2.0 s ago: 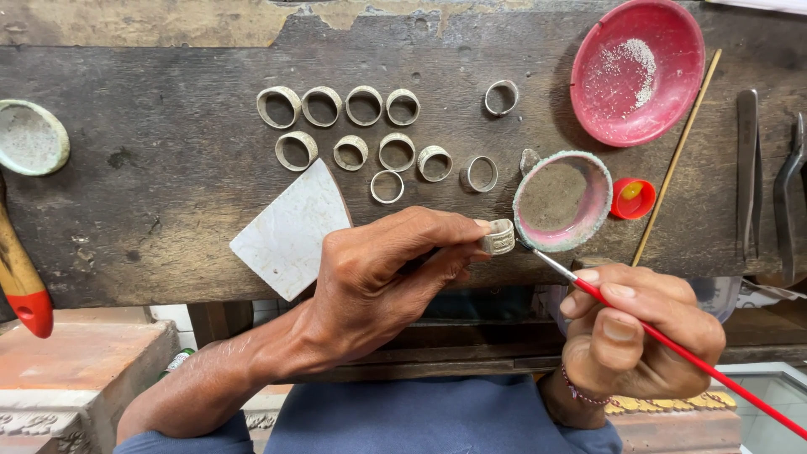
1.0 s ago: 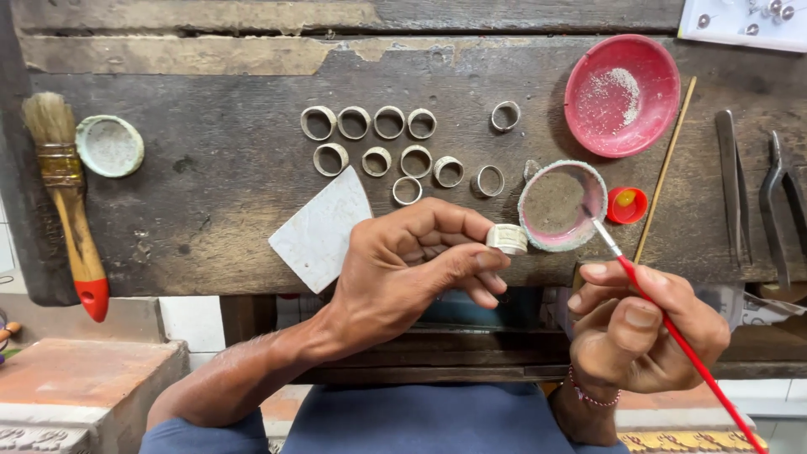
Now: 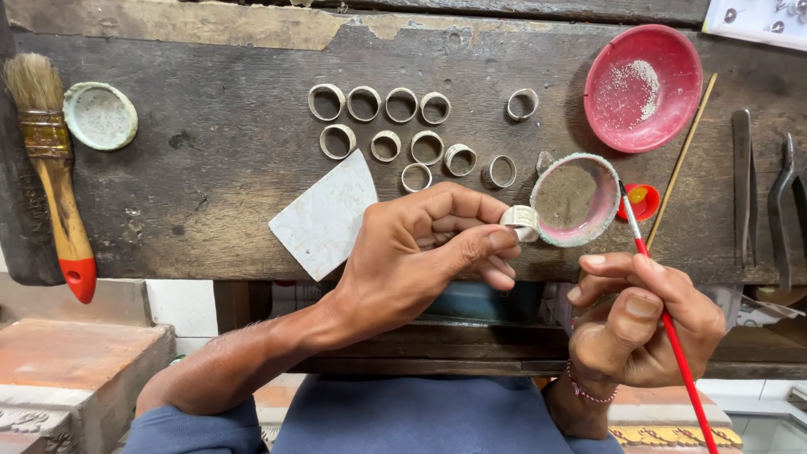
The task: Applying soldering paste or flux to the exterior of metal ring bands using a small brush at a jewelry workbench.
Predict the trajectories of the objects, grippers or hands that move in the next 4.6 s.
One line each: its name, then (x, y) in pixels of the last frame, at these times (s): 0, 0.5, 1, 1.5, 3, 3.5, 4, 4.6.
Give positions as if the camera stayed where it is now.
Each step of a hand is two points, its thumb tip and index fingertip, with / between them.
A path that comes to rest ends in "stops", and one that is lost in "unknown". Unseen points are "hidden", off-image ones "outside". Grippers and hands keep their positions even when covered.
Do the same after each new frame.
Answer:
wide patterned silver ring: (520, 223) (544, 266) (542, 270) (554, 269) (541, 251) (485, 236) (491, 251) (495, 264)
thin red-handled brush: (667, 320) (607, 308) (605, 313) (601, 319) (585, 314) (654, 297) (758, 322) (475, 152)
left hand: (507, 239)/(509, 228) (526, 272)/(543, 274) (529, 275)/(544, 278) (522, 276)/(532, 271) (508, 272)/(517, 250) (471, 263)/(482, 247) (470, 280)/(488, 261) (475, 278)/(491, 279)
right hand: (652, 292)/(656, 273) (569, 295)/(594, 291) (556, 296)/(577, 301) (554, 282)/(574, 310) (550, 290)/(568, 294) (642, 334)/(630, 289) (701, 239)/(680, 224) (423, 169)/(432, 125)

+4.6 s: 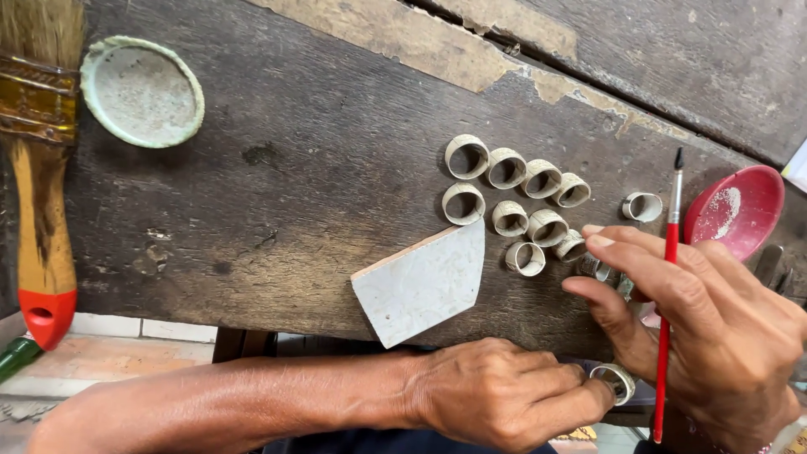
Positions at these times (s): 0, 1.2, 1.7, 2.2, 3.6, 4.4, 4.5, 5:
wide patterned silver ring: (613, 383) (635, 354) (644, 348) (645, 345) (648, 355) (640, 327) stops
thin red-handled brush: (667, 296) (748, 393) (722, 392) (678, 396) (724, 411) (747, 402) (744, 400) (737, 398)
left hand: (591, 395)/(601, 394) (619, 383)/(633, 373) (637, 390)/(635, 367) (635, 372)/(638, 356) (629, 378)/(636, 374) (628, 359)/(629, 343) (628, 356)/(630, 341) (630, 354)/(629, 336)
right hand: (572, 277)/(607, 240) (772, 452)/(762, 352) (717, 381)/(730, 355) (667, 362)/(656, 342) (700, 374)/(708, 372) (711, 359)/(710, 354) (705, 356)/(705, 352) (699, 354)/(700, 352)

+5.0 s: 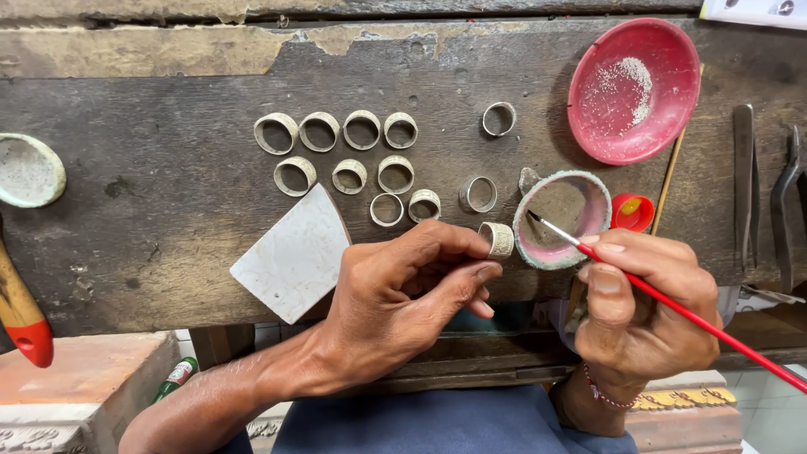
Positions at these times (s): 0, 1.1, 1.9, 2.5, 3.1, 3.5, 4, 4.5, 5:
wide patterned silver ring: (497, 240) (492, 250) (492, 250) (493, 251) (492, 247) (492, 245) (491, 244) (487, 253) (489, 250)
thin red-handled brush: (666, 300) (657, 366) (647, 363) (661, 347) (675, 314) (669, 314) (673, 309) (655, 355) (644, 350)
left hand: (494, 276)/(485, 257) (495, 284)/(482, 270) (495, 283)/(483, 274) (496, 283)/(484, 275) (497, 280)/(483, 271) (496, 278)/(484, 271) (493, 277)/(482, 268) (494, 283)/(482, 277) (493, 282)/(484, 276)
right hand: (609, 260)/(620, 258) (596, 324)/(608, 313) (583, 317)/(596, 311) (611, 312)/(621, 302) (613, 266)/(618, 259) (603, 263)/(610, 252) (621, 277)/(630, 270) (599, 316)/(610, 308) (586, 310)/(595, 305)

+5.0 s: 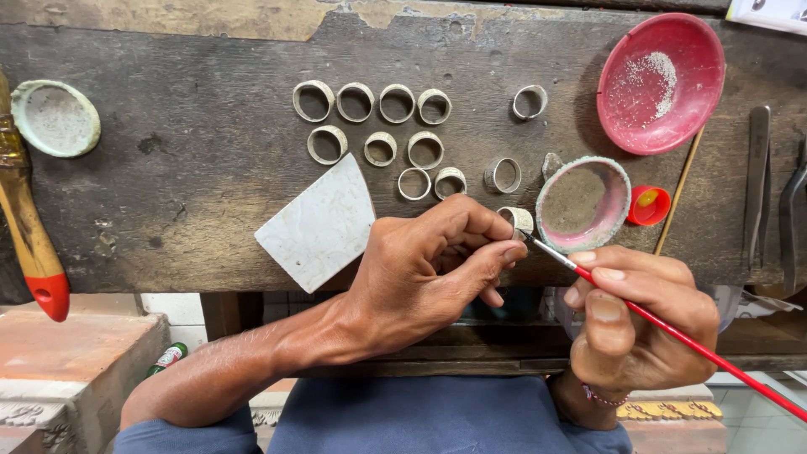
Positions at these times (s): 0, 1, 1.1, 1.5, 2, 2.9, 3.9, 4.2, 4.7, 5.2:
thin red-handled brush: (663, 325) (663, 322) (663, 322) (692, 299) (687, 293) (671, 327) stops
right hand: (607, 286)/(615, 283) (610, 283)/(617, 282) (612, 285)/(618, 281) (632, 257)/(640, 252) (625, 244)/(629, 237) (620, 289)/(627, 286) (617, 284)/(621, 281) (617, 283)/(622, 281) (619, 286)/(622, 284) (621, 288)/(627, 285)

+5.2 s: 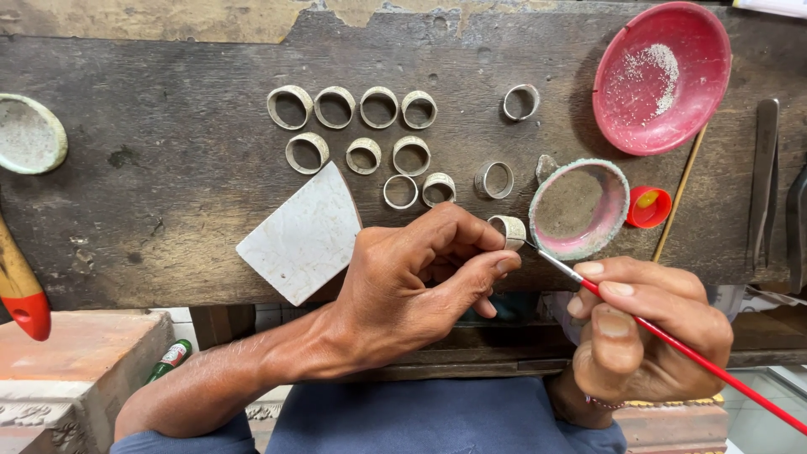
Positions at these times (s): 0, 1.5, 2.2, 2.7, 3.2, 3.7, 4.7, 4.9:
thin red-handled brush: (666, 337) (677, 329) (664, 332) (663, 333) (663, 334) (662, 335) (686, 305) (683, 301)
right hand: (618, 299)/(624, 296) (632, 292)/(638, 287) (615, 294)/(619, 292) (613, 295)/(614, 292) (614, 296)/(619, 292) (613, 299)/(618, 292) (625, 261)/(635, 256) (622, 254)/(627, 245)

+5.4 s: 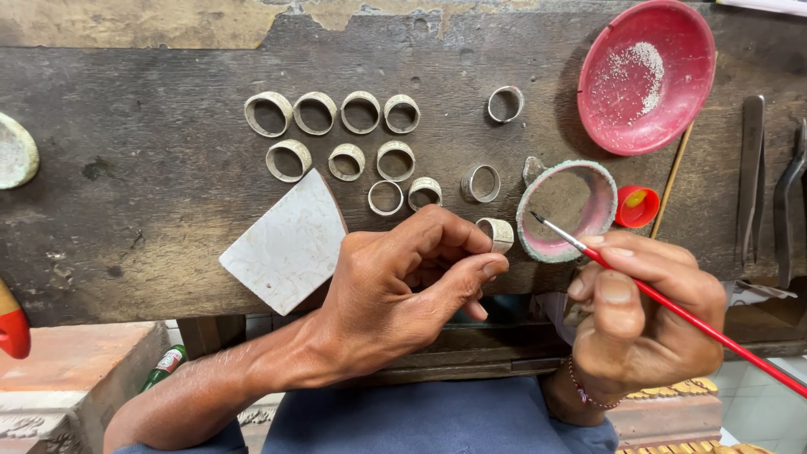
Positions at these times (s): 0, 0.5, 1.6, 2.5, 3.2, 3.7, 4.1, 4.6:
thin red-handled brush: (670, 305) (656, 343) (653, 339) (670, 305) (666, 319) (648, 347) stops
right hand: (615, 270)/(619, 261) (608, 308)/(614, 302) (605, 300)/(611, 296) (617, 267)/(621, 257) (617, 285)/(624, 278) (596, 302)/(601, 302) (588, 299)/(593, 296) (588, 301)/(595, 298)

